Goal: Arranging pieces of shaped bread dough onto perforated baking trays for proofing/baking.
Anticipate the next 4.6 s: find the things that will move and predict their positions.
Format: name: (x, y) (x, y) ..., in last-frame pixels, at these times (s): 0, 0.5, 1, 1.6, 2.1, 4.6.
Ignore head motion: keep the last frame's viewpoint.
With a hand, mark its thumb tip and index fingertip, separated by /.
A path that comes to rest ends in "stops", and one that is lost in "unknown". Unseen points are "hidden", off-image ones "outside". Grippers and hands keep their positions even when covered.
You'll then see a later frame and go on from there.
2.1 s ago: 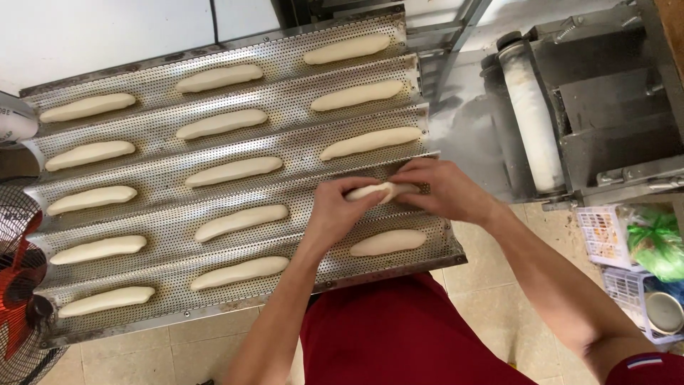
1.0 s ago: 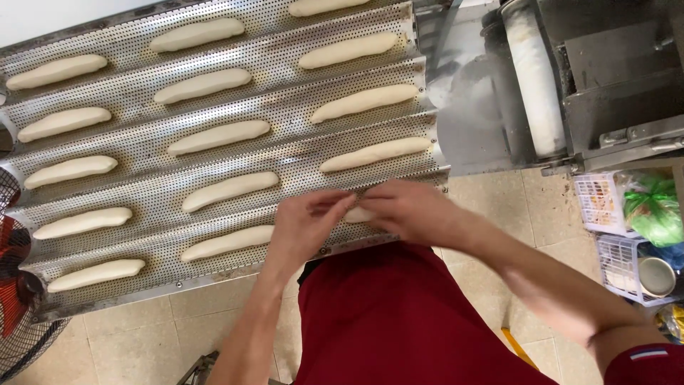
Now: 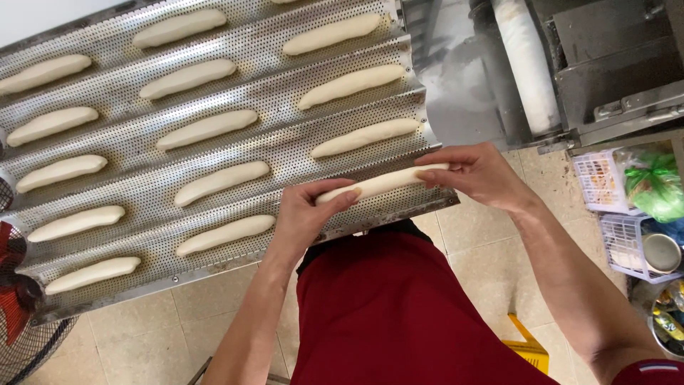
perforated metal baking tray: (210, 137) (210, 137) (210, 137) (225, 114) (228, 119) outside
left hand: (353, 194)/(353, 182) (335, 206)/(326, 200) (162, 382)/(154, 324) outside outside outside
right hand: (427, 179)/(417, 165) (421, 182)/(414, 169) (426, 77)/(433, 57) (410, 4)/(424, 10) (406, 6)/(416, 21) (22, 342)/(38, 322)

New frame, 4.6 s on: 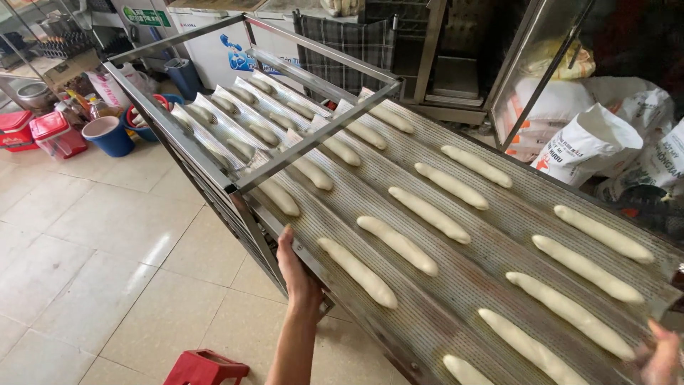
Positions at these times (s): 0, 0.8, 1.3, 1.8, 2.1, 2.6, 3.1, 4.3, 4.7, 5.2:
perforated metal baking tray: (460, 246) (257, 102) (387, 104) hidden hidden hidden hidden hidden hidden hidden
left hand: (286, 237)/(291, 230) (267, 245)/(265, 236) (454, 253)/(461, 265) outside outside outside outside outside outside outside
right hand: (662, 302)/(645, 298) (345, 129)/(349, 144) (489, 205)/(474, 206) outside outside outside outside outside outside outside

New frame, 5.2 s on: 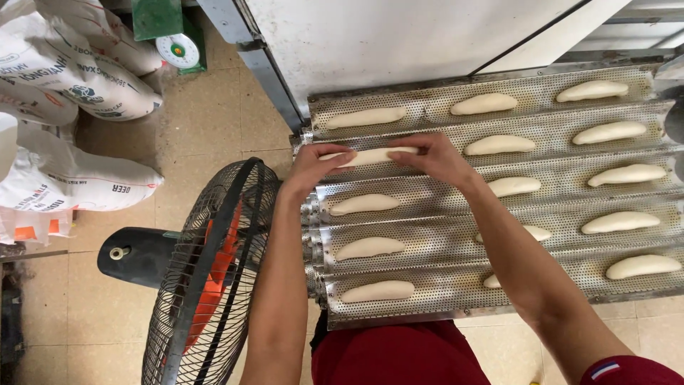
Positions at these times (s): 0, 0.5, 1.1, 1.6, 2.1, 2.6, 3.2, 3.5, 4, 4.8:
shaped dough piece: (370, 248) (370, 248) (370, 248) (370, 248) (370, 248) (344, 253) (371, 239) (376, 244) (384, 247) (377, 246)
left hand: (350, 154)/(350, 149) (342, 165)/(335, 159) (348, 189)/(356, 196) (359, 198)/(359, 185) (343, 209)/(336, 200) (339, 241)/(339, 232) (363, 250)/(361, 234) (351, 252)/(353, 242) (353, 260)/(352, 252) (387, 308)/(383, 295)
right hand: (394, 157)/(390, 147) (408, 161)/(408, 149) (356, 222)/(346, 201) (391, 206)/(383, 188) (409, 206)/(408, 194) (354, 265)/(348, 254) (388, 264)/(379, 241) (400, 254)/(397, 240) (422, 255)/(420, 241) (402, 326)/(395, 298)

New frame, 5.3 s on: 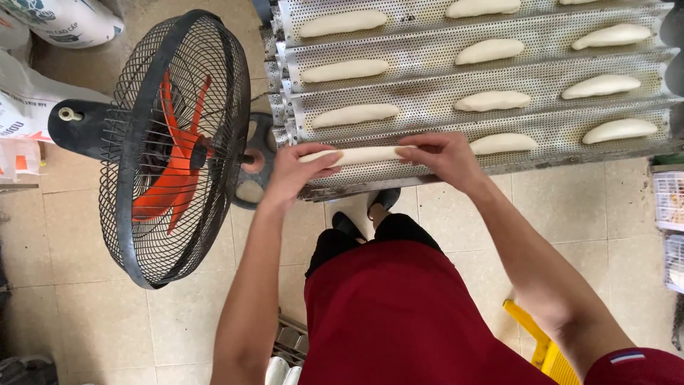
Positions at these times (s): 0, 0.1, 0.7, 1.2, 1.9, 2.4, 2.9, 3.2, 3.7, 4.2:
shaped dough piece: (358, 155) (361, 161) (366, 162) (376, 134) stops
shaped dough piece: (483, 6) (483, 6) (483, 6) (483, 6) (483, 6) (483, 6) (483, 6) (463, 2) outside outside
left hand: (340, 156)/(342, 148) (336, 159)/(339, 154) (330, 164)/(321, 154) outside outside outside outside outside outside outside
right hand: (400, 156)/(396, 144) (403, 158)/(400, 148) (412, 152)/(410, 143) outside outside outside outside outside outside outside

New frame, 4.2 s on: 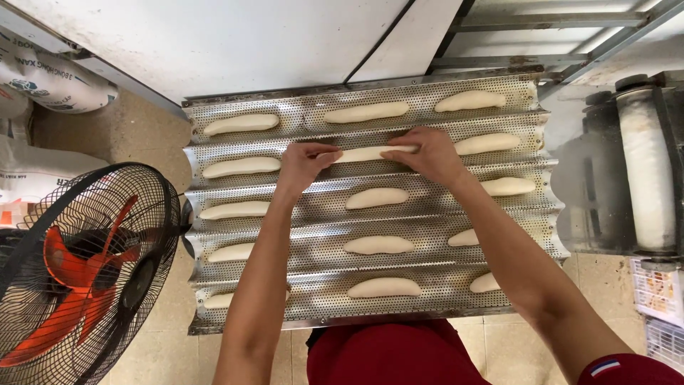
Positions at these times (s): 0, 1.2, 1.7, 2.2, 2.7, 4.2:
shaped dough piece: (378, 245) (378, 245) (378, 245) (378, 245) (354, 246) (375, 246)
left hand: (340, 154)/(338, 149) (370, 197)/(367, 184) (339, 204)/(342, 194) (334, 208)/(334, 200) (342, 244)/(344, 234) (341, 255)/(335, 246)
right hand: (386, 157)/(390, 144) (390, 210)/(384, 188) (395, 204)/(392, 189) (405, 204)/(406, 194) (362, 263)/(351, 248) (413, 256)/(412, 241)

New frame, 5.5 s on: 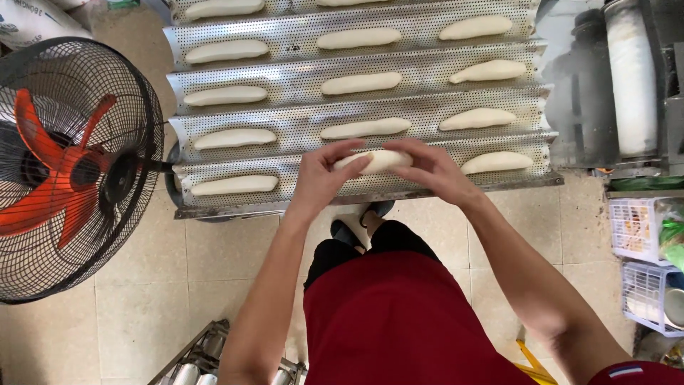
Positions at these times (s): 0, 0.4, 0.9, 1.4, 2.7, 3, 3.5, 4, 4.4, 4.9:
shaped dough piece: (373, 160) (364, 172) (373, 172) (398, 162) stops
shaped dough piece: (476, 28) (476, 28) (476, 28) (476, 28) (476, 28) (476, 28) (476, 29) (493, 2) (484, 26) (487, 23)
left hand: (367, 162)/(365, 150) (333, 174)/(332, 168) (338, 165)/(335, 157) outside outside outside outside/(482, 7) outside (478, 1)/(470, 6) (477, 3)/(470, 0)
right hand: (393, 173)/(384, 148) (399, 173)/(398, 161) (425, 159)/(421, 147) outside outside outside (503, 14)/(491, 5) outside outside (539, 14)/(536, 3)

